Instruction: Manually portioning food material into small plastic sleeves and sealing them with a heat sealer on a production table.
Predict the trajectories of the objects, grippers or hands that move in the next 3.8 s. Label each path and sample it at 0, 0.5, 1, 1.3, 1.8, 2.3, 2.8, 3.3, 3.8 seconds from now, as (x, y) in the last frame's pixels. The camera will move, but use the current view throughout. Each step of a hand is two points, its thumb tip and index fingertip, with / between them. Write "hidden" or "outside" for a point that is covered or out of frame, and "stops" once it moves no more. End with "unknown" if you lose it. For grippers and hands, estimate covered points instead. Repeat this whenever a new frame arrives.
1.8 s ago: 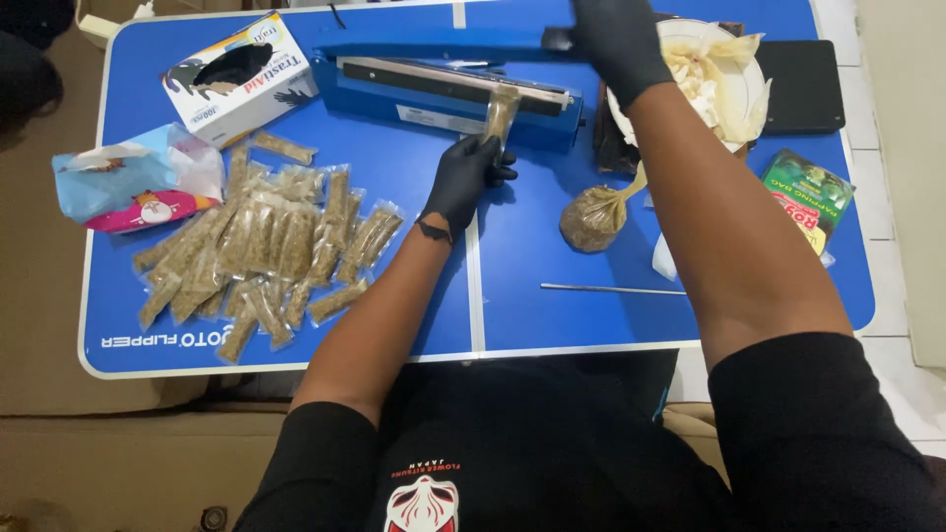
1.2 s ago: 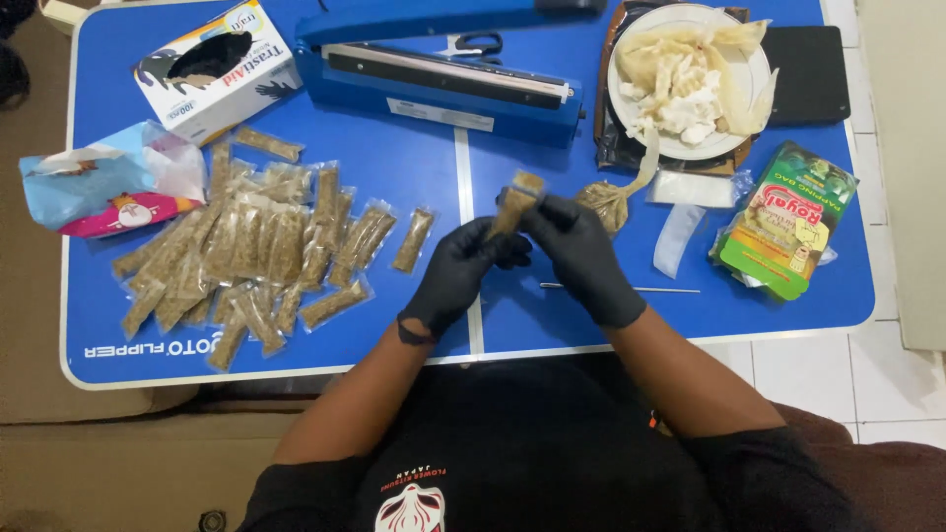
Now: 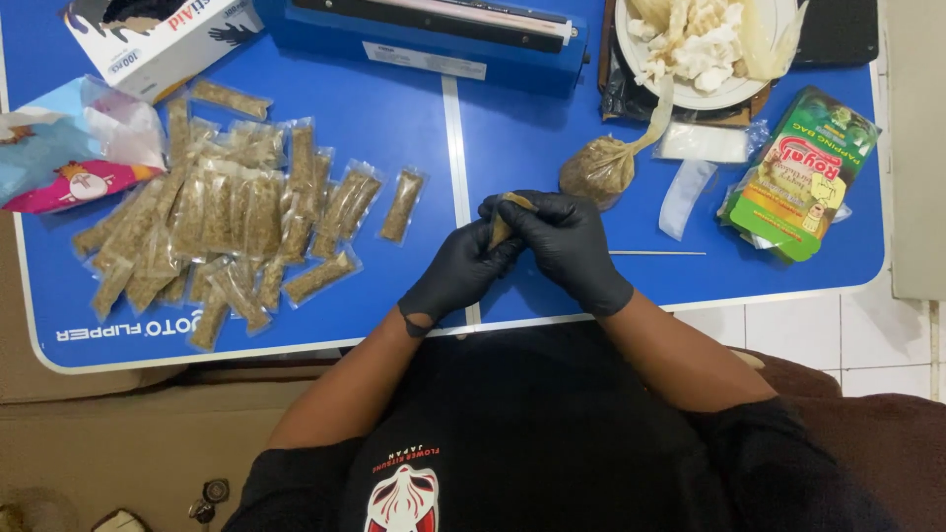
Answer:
filled clear plastic sachet: (504, 223) (506, 226) (513, 220) (512, 220) (486, 212) (385, 176) (313, 158) (332, 148) (332, 128)
left hand: (526, 232)/(522, 245) (523, 239)/(518, 256) (526, 240)/(517, 261) (526, 241)/(524, 261) (494, 226)/(502, 246) (373, 190)/(386, 177) (324, 192)/(312, 164) (368, 164)/(337, 132) (517, 231)/(511, 189)
right hand: (497, 193)/(497, 192) (495, 185)/(496, 188) (515, 168)/(521, 164) (529, 160)/(533, 146) (563, 147)/(565, 129) (564, 147)/(567, 127) (589, 138)/(593, 117) (647, 127)/(661, 108) (681, 69)/(723, 27)

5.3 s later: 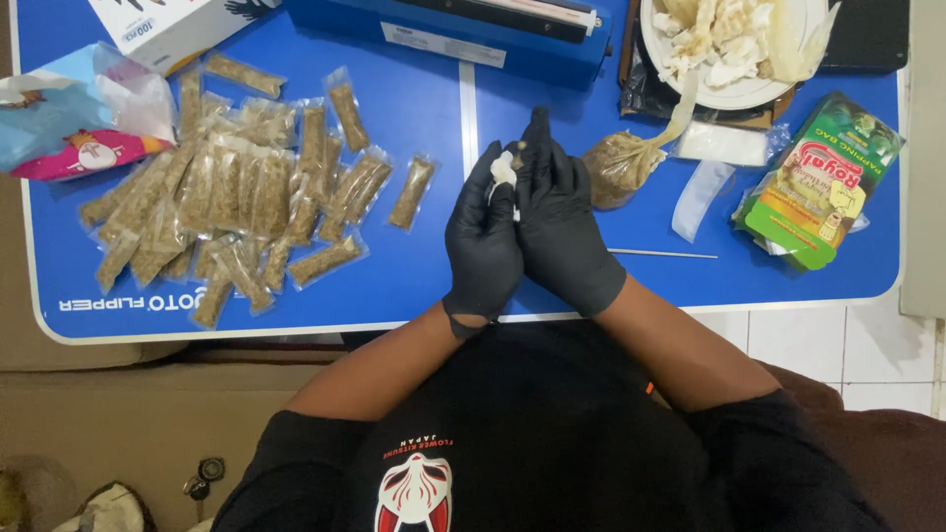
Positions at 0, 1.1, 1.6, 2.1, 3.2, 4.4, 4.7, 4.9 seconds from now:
stained crumpled white tissue: (506, 171) (526, 190) (516, 187) (518, 198) (518, 196) outside outside (542, 2)
left hand: (500, 185)/(492, 144) (514, 185)/(527, 152) (500, 177)/(516, 139) (502, 189)/(502, 166) (506, 205)/(501, 184) (533, 181)/(535, 155) (530, 170)/(530, 142) (533, 172)/(531, 145)
right hand: (519, 200)/(510, 141) (525, 205)/(522, 220) (524, 192)/(525, 190) (523, 195)/(539, 190) (525, 200)/(528, 175) outside outside outside

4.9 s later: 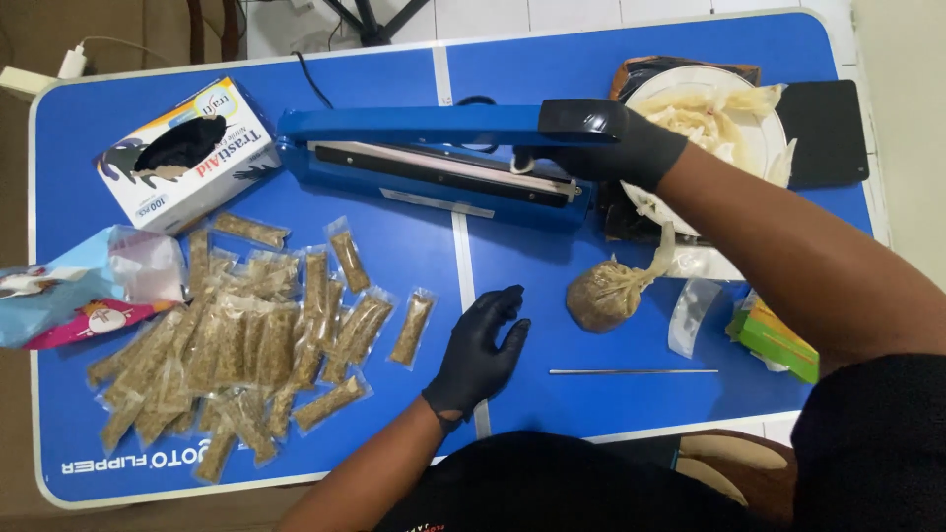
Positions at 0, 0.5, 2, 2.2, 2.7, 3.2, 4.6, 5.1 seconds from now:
stained crumpled white tissue: (522, 164) hidden (557, 187) (569, 172) (486, 173) (584, 201) (551, 177) (502, 175)
left hand: (526, 319)/(523, 290) (543, 300)/(504, 237) (553, 272)/(519, 215) (552, 275)/(517, 217) (551, 276)/(519, 219) (555, 278)/(519, 217) (534, 250)/(500, 198) (547, 267)/(522, 218)
right hand: (557, 137)/(550, 122) (495, 140)/(454, 120) (557, 178)/(558, 163) (584, 160)/(584, 153) (481, 150)/(490, 162) (581, 195)/(585, 177) (564, 174)/(560, 148) (476, 152)/(459, 128)

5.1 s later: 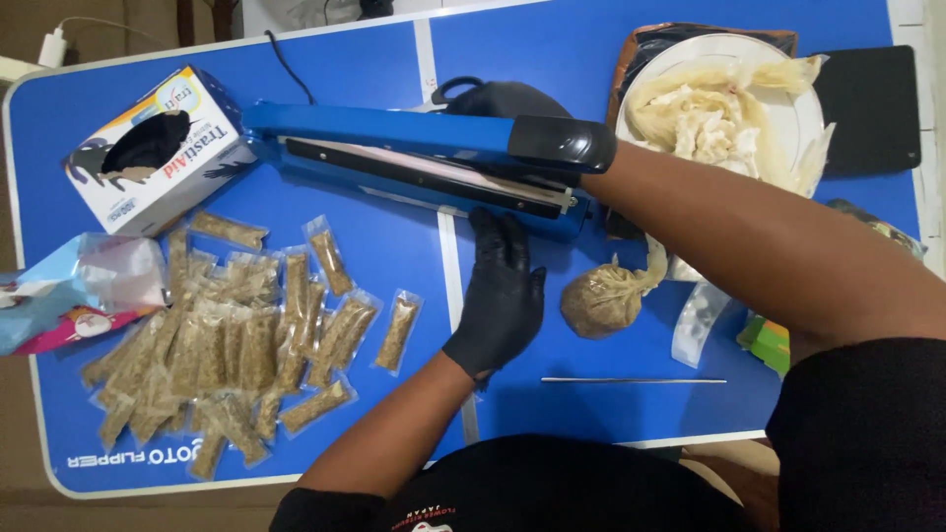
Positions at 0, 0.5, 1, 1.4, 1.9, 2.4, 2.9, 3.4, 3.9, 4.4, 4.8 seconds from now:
stained crumpled white tissue: (490, 172) (452, 167) (585, 209) (556, 217) (563, 163) hidden hidden hidden hidden hidden hidden
left hand: (540, 271)/(513, 219) (555, 286)/(526, 228) (546, 276)/(531, 215) (528, 286)/(510, 230) (538, 294)/(513, 234) stops
right hand: (465, 142)/(446, 114) (468, 148)/(462, 132) (601, 227)/(584, 197) (557, 215)/(563, 211) (571, 163)/(575, 186) (731, 181)/(738, 196) (728, 222)/(755, 195) (655, 331)/(697, 340) (683, 328)/(693, 344) (680, 336)/(699, 305) (676, 335)/(686, 302)

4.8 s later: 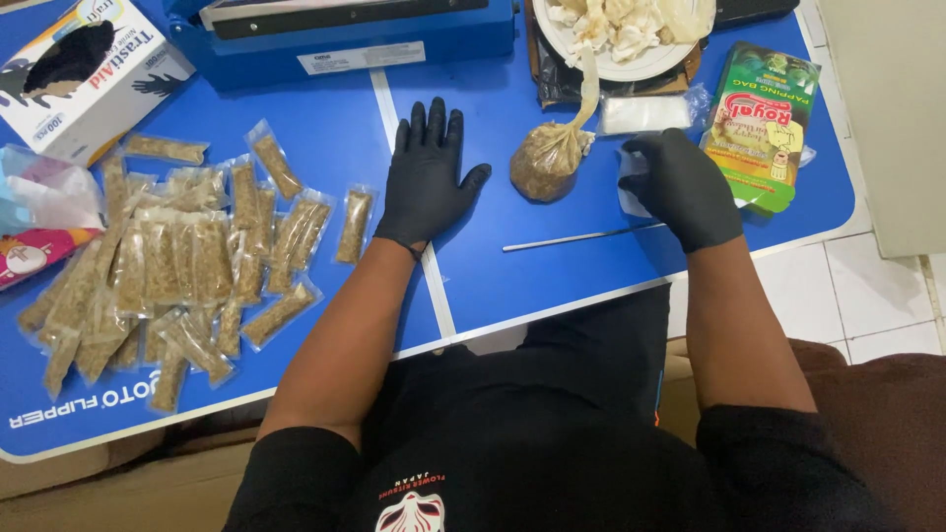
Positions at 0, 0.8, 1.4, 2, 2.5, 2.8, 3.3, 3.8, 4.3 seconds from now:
stack of empty clear plastic sleeves: (634, 177) (629, 167) (486, 148) (473, 174) (503, 168) (631, 166) (623, 157) stops
single empty clear plastic sleeve: hidden hidden hidden hidden (462, 157) (477, 161) (480, 180) (472, 188) (473, 189)
left hand: (487, 166)/(458, 110) (486, 165)/(458, 111) (450, 139)/(450, 121) (453, 142)/(446, 121) (436, 132)/(433, 132) (439, 133)/(434, 115) (464, 142)/(456, 124) (462, 139)/(458, 134) (473, 142)/(465, 135)
right hand: (622, 181)/(625, 147) (626, 165)/(652, 131) (457, 147)/(482, 138) (462, 171)/(491, 175) (508, 159)/(528, 167) (631, 144)/(646, 151) (589, 142)/(582, 153) (479, 157)/(475, 175) (488, 162)/(496, 147)

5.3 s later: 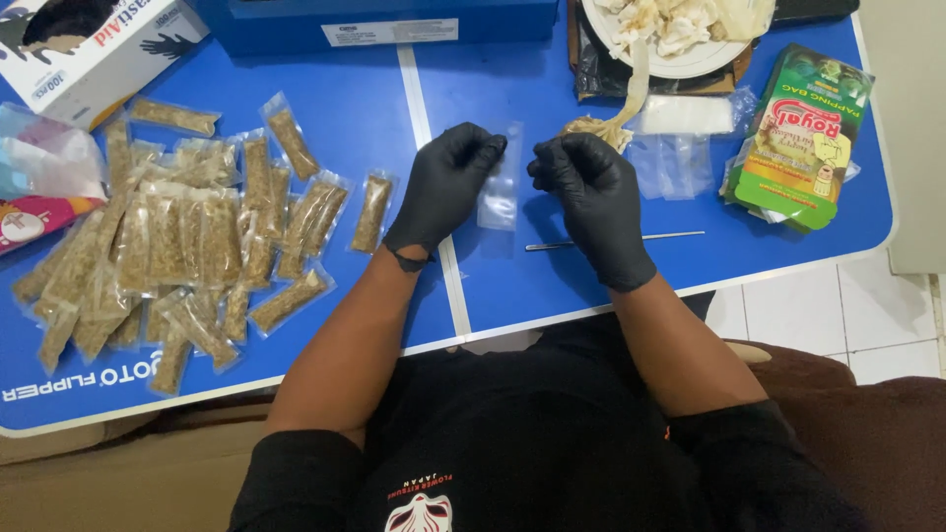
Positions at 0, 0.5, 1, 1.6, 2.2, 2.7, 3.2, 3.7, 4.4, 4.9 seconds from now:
single empty clear plastic sleeve: (500, 185) (493, 203) (485, 202) (485, 202) (485, 202) (485, 202) (485, 202) (485, 202) hidden hidden
crumpled white tissue: hidden hidden (717, 5) (517, 142) (543, 139) (525, 126) (502, 131) (494, 114) (529, 171) (516, 124)
left hand: (503, 137)/(499, 152) (505, 156)/(484, 176) (507, 139)/(476, 99) (496, 142)/(504, 131) (508, 170)/(542, 130) (488, 165)/(513, 119) (477, 154)/(487, 120) (477, 146)/(480, 116) (511, 165)/(512, 179) (490, 139)/(514, 118)
right hand: (548, 146)/(541, 150) (719, 2)/outside outside (542, 128)/(534, 75) (495, 160)/(483, 118) (610, 115)/(479, 151) (611, 136)/(504, 80) (637, 148)/(534, 90) (514, 170)/(514, 87) (542, 133)/(537, 115)

